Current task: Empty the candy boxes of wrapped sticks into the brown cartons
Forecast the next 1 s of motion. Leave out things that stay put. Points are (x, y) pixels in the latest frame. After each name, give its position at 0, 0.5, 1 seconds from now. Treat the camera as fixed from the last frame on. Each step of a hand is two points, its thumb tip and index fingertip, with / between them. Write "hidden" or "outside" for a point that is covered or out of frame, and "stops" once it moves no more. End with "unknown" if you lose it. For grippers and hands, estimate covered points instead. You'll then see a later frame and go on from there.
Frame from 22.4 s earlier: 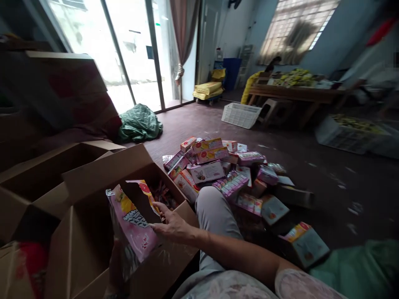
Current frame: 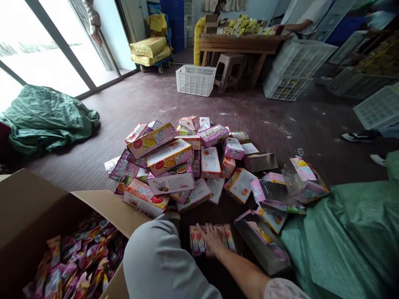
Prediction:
pink and yellow candy box: (212, 239) (175, 222) outside
right hand: (210, 254)/(199, 225) (170, 210)/(180, 166) outside

